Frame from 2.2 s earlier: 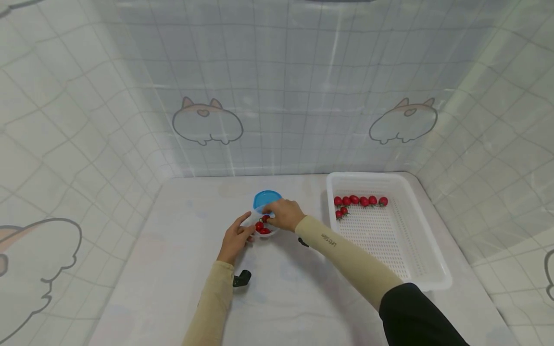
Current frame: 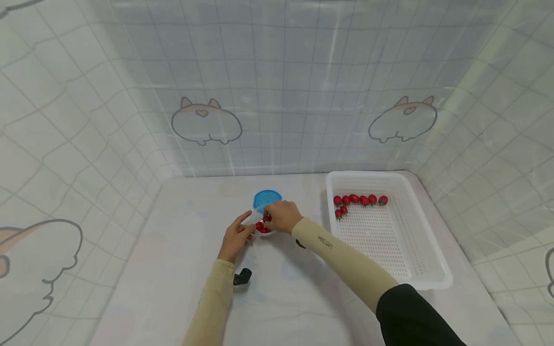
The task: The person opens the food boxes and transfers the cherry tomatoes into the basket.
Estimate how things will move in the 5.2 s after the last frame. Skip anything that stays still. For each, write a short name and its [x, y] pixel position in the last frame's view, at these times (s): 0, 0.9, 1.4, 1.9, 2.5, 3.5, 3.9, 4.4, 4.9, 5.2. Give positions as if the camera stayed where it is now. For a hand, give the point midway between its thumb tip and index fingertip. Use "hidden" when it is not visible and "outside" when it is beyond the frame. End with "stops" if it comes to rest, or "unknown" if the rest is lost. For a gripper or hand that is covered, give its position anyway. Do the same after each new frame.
red cherry tomato: [267, 218] [271, 211] [277, 206] [288, 201] [315, 191] [350, 190] [352, 193] [355, 200] [351, 206] [352, 208]
right hand: [258, 222] [261, 213] [268, 210] [280, 204] [308, 194] [344, 192] [347, 195] [348, 203] [349, 210] [348, 212]

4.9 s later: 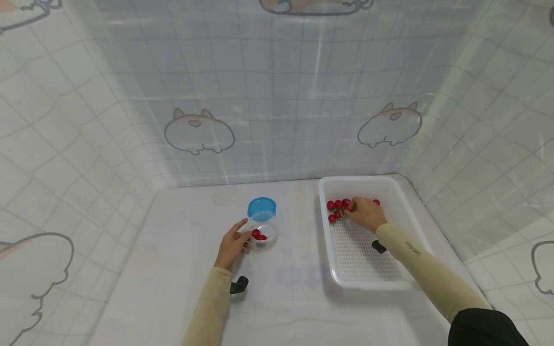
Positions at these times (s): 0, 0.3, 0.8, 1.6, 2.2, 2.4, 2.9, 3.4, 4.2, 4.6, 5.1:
right hand: [342, 213] [340, 216] [340, 214] [322, 194] [309, 193] [303, 193] [291, 195] [279, 197] [265, 206] [259, 213] [254, 229]

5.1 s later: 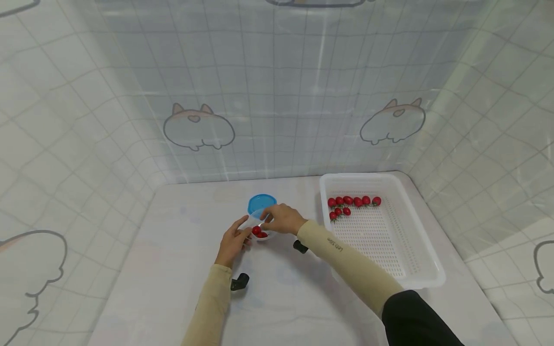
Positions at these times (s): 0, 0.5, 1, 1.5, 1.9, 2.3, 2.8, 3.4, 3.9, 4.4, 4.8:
red cherry tomato: [262, 235] [262, 235] [263, 232] [262, 232] [262, 232] [263, 229] [264, 222] [271, 211] [277, 207] [290, 202] [301, 197]
right hand: [253, 226] [253, 235] [252, 238] [252, 237] [252, 236] [253, 231] [255, 224] [263, 215] [268, 210] [282, 204] [294, 198]

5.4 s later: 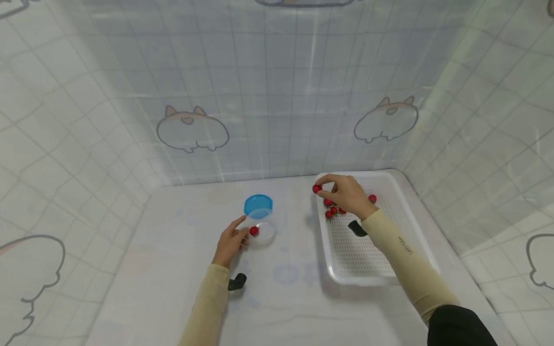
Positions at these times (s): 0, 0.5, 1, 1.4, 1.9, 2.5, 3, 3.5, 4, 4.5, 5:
red cherry tomato: [317, 188] [333, 189] [345, 194] [349, 199] [350, 205] [349, 211] stops
right hand: [310, 192] [326, 192] [339, 196] [344, 201] [345, 207] [343, 213] [342, 211] [333, 201] [318, 199] [307, 200] [294, 202]

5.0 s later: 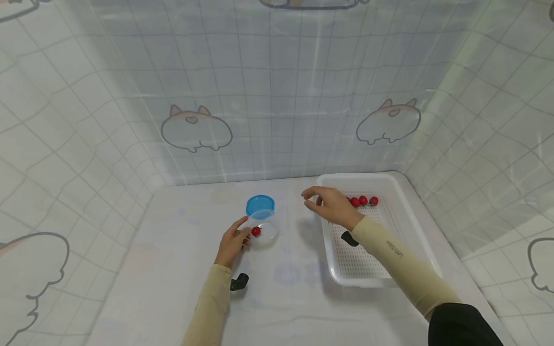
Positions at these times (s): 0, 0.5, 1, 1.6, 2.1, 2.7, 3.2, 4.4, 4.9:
red cherry tomato: [256, 232] [256, 232] [256, 232] [256, 232] [256, 232] [256, 232] [255, 231] [255, 228] [262, 217]
right hand: [296, 201] [280, 205] [266, 205] [255, 215] [246, 223] [246, 229] [246, 232] [245, 230] [252, 219]

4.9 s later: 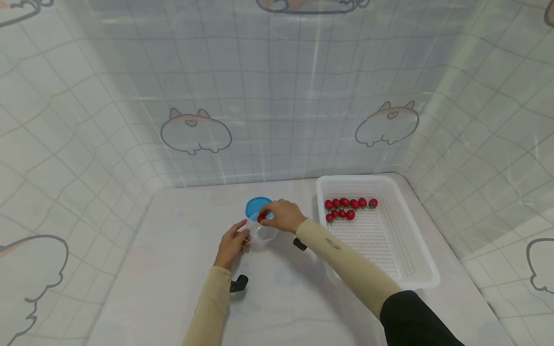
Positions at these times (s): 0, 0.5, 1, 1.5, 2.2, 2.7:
red cherry tomato: [261, 219] [271, 206] [285, 200] [311, 191] [348, 195] [359, 205]
right hand: [252, 221] [262, 209] [277, 202] [304, 194] [343, 199] [354, 207]

